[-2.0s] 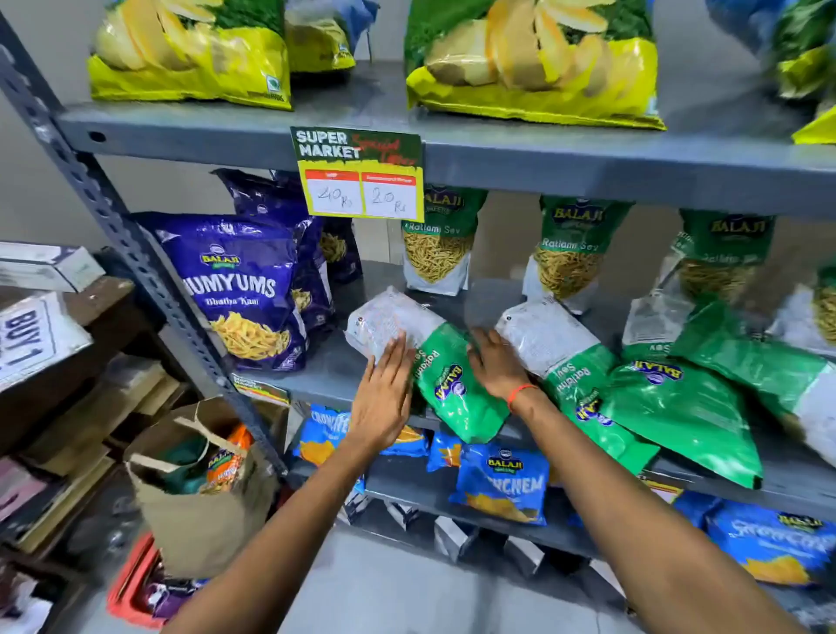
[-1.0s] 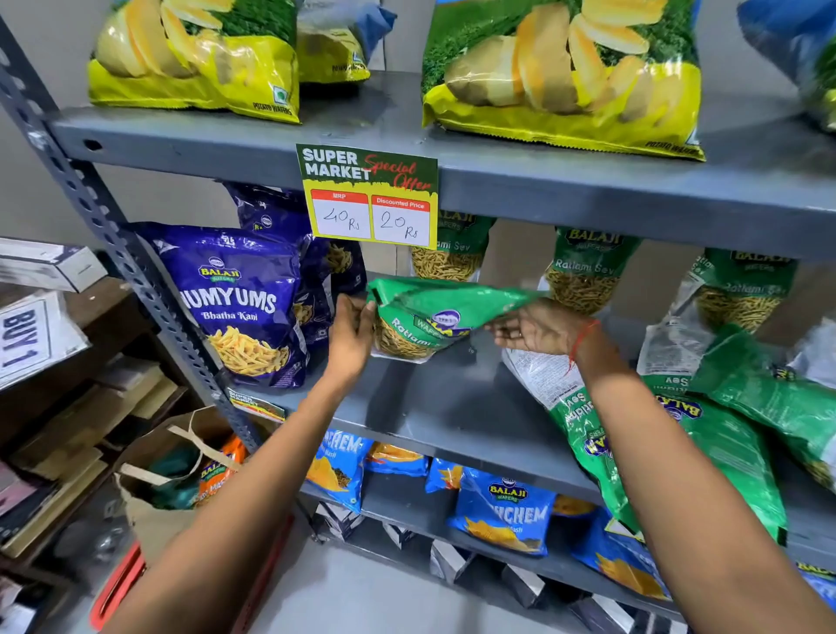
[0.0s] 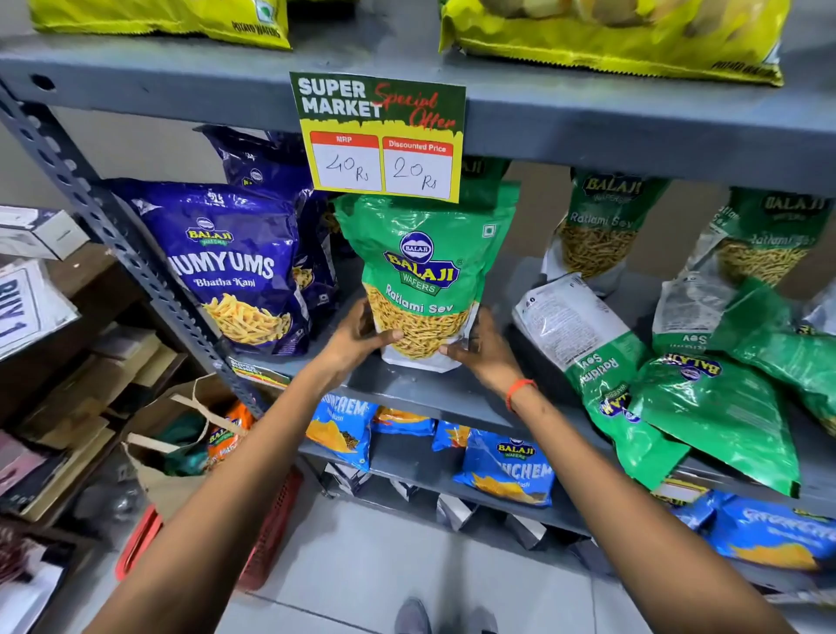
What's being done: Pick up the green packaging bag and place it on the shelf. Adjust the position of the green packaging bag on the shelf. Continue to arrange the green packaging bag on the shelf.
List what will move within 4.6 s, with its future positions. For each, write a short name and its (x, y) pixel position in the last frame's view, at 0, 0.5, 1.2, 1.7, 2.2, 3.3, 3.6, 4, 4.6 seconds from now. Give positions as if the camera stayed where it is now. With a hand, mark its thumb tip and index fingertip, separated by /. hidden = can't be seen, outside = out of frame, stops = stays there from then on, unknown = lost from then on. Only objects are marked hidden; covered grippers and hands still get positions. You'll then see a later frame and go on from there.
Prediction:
green Balaji Ratlami Sev bag: (425, 277) (422, 272) (397, 276) stops
green Balaji Ratlami Sev bag: (597, 369) (597, 369) (684, 385) (684, 375) (696, 284) (623, 299) (650, 299) (632, 302) (632, 302)
green Balaji Ratlami Sev bag: (708, 390) (708, 390) (708, 390) (708, 390) (708, 390) (708, 390) (708, 390) (708, 390) (676, 377)
green Balaji Ratlami Sev bag: (784, 350) (784, 350) (784, 350) (784, 350) (784, 350) (784, 350) (784, 350) (832, 380) outside
left hand: (410, 333)/(388, 299) (463, 330)/(412, 269) (556, 376)/(567, 335) (589, 336)/(579, 323) (567, 272)/(565, 283) (592, 376)/(552, 332) (639, 358)/(566, 287) (739, 379)/(765, 329) (676, 371)/(695, 339)
right hand: (439, 352)/(459, 317) (516, 329)/(527, 298) (639, 336)/(635, 344) (668, 382)/(642, 342) (660, 348)/(653, 324) (619, 386)/(624, 328) (713, 334)/(695, 311) (757, 360)/(746, 330) outside/(828, 382)

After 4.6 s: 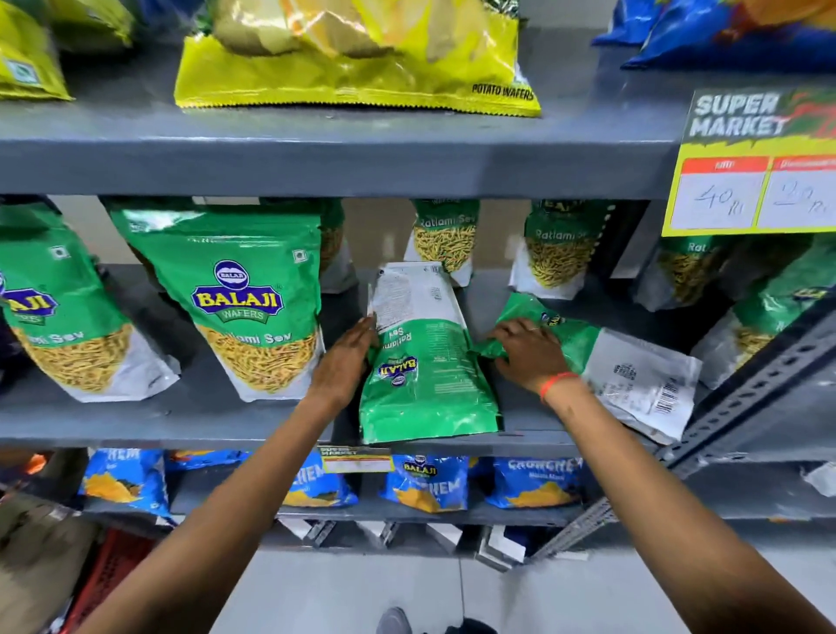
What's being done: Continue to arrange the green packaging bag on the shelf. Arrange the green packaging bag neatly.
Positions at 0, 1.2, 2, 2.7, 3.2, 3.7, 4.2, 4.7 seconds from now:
green Balaji Ratlami Sev bag: (422, 356) (441, 272) (441, 290) stops
green Balaji Ratlami Sev bag: (598, 362) (606, 365) (606, 365) (606, 365) (601, 364) (634, 336) (587, 304) (584, 303)
left hand: (356, 354)/(376, 321) (391, 263)/(381, 267) (423, 347)/(403, 309) (439, 342)/(372, 302) (522, 385)/(477, 344) (536, 351)/(533, 346) (538, 312)/(547, 308) (531, 316)/(532, 320)
right hand: (498, 361)/(491, 338) (500, 272)/(504, 286) (455, 355)/(479, 329) (478, 356)/(490, 327) (566, 388)/(548, 378) (616, 321)/(604, 298) (663, 281)/(659, 266) (642, 312)/(629, 310)

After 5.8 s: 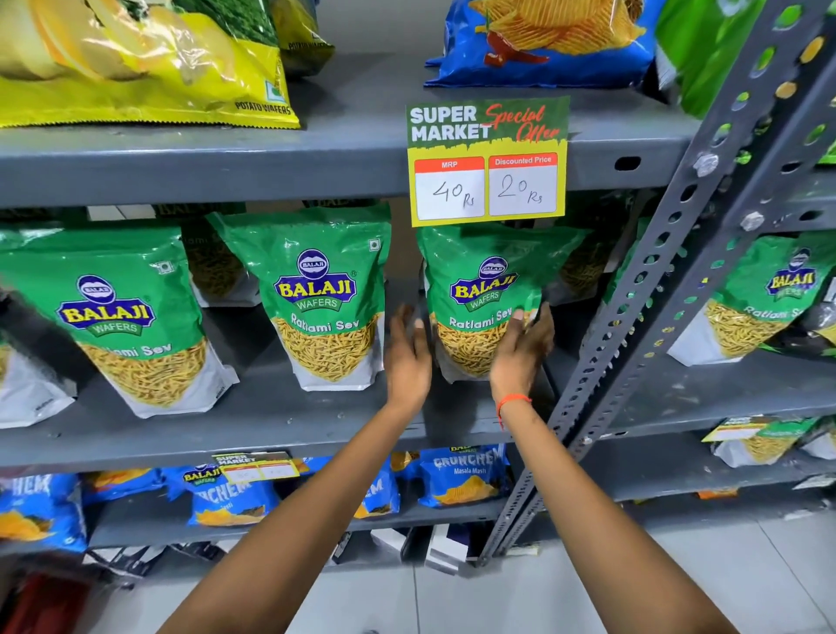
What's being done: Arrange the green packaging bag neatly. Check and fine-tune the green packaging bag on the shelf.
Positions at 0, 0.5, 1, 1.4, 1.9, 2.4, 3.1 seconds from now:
green Balaji Ratlami Sev bag: (23, 379) (23, 379) (23, 379) (23, 379) (23, 379) (23, 379) outside
green Balaji Ratlami Sev bag: (115, 319) (115, 319) (115, 319) (115, 319) (116, 313) (162, 316) (69, 318)
green Balaji Ratlami Sev bag: (317, 295) (323, 293) (347, 303) (320, 297) (328, 300) stops
left hand: (418, 320)/(406, 303) (313, 325)/(244, 293) (314, 354)/(304, 335) (246, 313)/(188, 278) (92, 321)/(7, 302) (121, 365)/(120, 351) outside
right hand: (519, 310)/(539, 304) (367, 304)/(392, 287) (373, 321)/(385, 325) (320, 282)/(365, 263) (173, 304)/(213, 282) (195, 344)/(218, 337) outside

